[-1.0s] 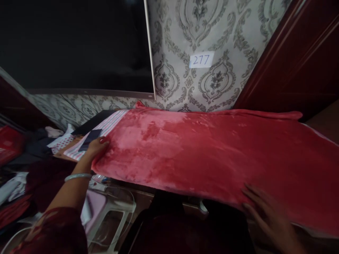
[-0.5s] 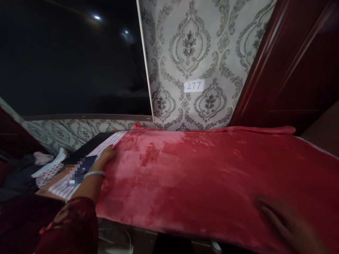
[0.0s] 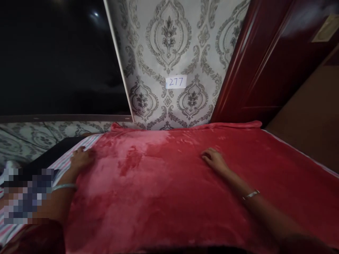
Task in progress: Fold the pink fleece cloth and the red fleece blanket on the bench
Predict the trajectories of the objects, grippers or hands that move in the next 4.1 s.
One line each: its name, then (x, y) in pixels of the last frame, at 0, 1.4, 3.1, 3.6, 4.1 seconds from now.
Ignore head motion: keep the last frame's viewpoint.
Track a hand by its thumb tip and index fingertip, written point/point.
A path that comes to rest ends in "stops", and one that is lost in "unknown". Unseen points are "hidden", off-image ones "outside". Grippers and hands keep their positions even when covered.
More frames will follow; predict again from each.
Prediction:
red fleece blanket: (199, 187) (200, 181) (210, 183) (203, 179) (206, 186)
left hand: (94, 157)/(97, 153) (107, 146)/(108, 146) (91, 194)/(92, 194) (88, 183)/(80, 190) (76, 176)/(67, 181)
right hand: (204, 156)/(201, 157) (210, 144)/(209, 147) (229, 188)/(221, 181) unknown

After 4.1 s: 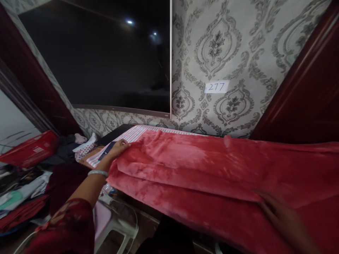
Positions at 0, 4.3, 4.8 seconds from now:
red fleece blanket: (230, 183) (213, 168) (194, 116)
right hand: (259, 199)/(252, 192) outside unknown

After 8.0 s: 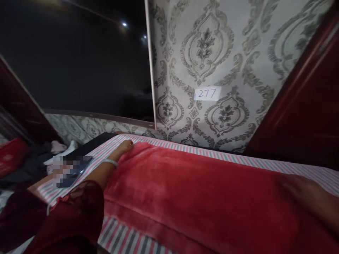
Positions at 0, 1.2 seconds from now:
red fleece blanket: (217, 201) (226, 217)
left hand: (137, 146)/(134, 144) (108, 170)/(105, 175)
right hand: (275, 182)/(270, 180) outside/(213, 251)

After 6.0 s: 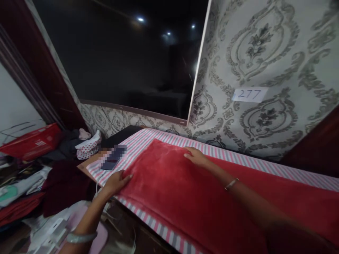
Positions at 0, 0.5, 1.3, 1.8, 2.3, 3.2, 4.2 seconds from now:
red fleece blanket: (238, 205) (199, 184) (183, 178) (218, 195) (238, 205) (265, 206) (259, 187)
left hand: (132, 174)/(125, 179) (128, 183)/(125, 184) (113, 176)/(112, 176) (115, 173)/(112, 174) (152, 175)/(150, 166) (243, 189)/(235, 178) (259, 186)/(252, 174)
right hand: (185, 154)/(182, 148) (159, 145)/(161, 146) (151, 141)/(152, 142) (186, 172)/(179, 164) (312, 246)/(294, 232) outside outside

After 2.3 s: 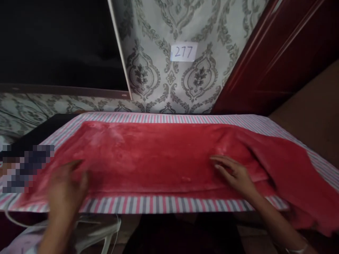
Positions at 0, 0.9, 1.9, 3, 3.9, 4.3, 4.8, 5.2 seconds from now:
red fleece blanket: (180, 159) (194, 153) (195, 139) (182, 149) (193, 148) (192, 149) stops
left hand: (89, 172)/(87, 162) (183, 146)/(179, 139) (195, 138)/(192, 131) (215, 153)/(220, 148) (207, 142)/(209, 140) (210, 146)/(212, 144) (207, 138)/(207, 136) (209, 138)/(208, 137)
right hand: (216, 164)/(210, 160) (293, 182)/(284, 172) (306, 147)/(301, 154) (231, 177)/(225, 167) (312, 233)/(302, 222) (327, 232)/(317, 228) (299, 231)/(295, 218) (308, 226)/(288, 208)

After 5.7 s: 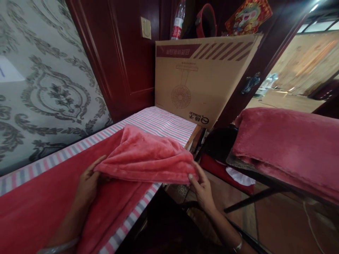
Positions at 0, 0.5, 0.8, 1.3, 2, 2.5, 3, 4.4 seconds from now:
red fleece blanket: (87, 198) (102, 183) (130, 146) (145, 136) (149, 146) (150, 144) (147, 148) (110, 166)
left hand: (105, 169)/(105, 157) (108, 137)/(106, 128) (111, 66)/(110, 60) (142, 80)/(144, 75) unknown
right hand: (189, 173)/(189, 165) (194, 146)/(188, 140) (201, 95)/(201, 95) (188, 102)/(188, 103) (181, 118)/(182, 118) (183, 117)/(182, 116) (184, 119)/(182, 118) (184, 119)/(186, 116)

